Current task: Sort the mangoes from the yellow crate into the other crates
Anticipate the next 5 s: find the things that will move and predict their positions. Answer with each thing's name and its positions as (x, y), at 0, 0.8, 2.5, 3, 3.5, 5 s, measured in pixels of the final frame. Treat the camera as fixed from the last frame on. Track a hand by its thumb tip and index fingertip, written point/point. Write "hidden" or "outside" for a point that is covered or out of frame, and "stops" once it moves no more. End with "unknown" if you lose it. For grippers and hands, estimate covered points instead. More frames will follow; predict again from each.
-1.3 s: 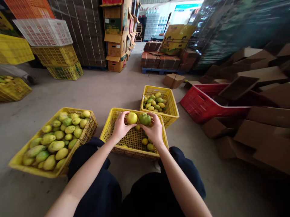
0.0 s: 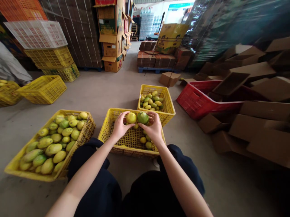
yellow mango: (131, 118) (130, 115) hidden hidden (134, 101) hidden
large green mango: (143, 118) (144, 119) (161, 124) (163, 124) (166, 124) (169, 129)
left hand: (135, 124)/(130, 113) (129, 119)/(126, 112) unknown
right hand: (139, 122)/(147, 114) (146, 119)/(146, 115) (164, 117)/(160, 116) (167, 117)/(162, 117) (169, 117)/(165, 117) (172, 120)/(166, 121)

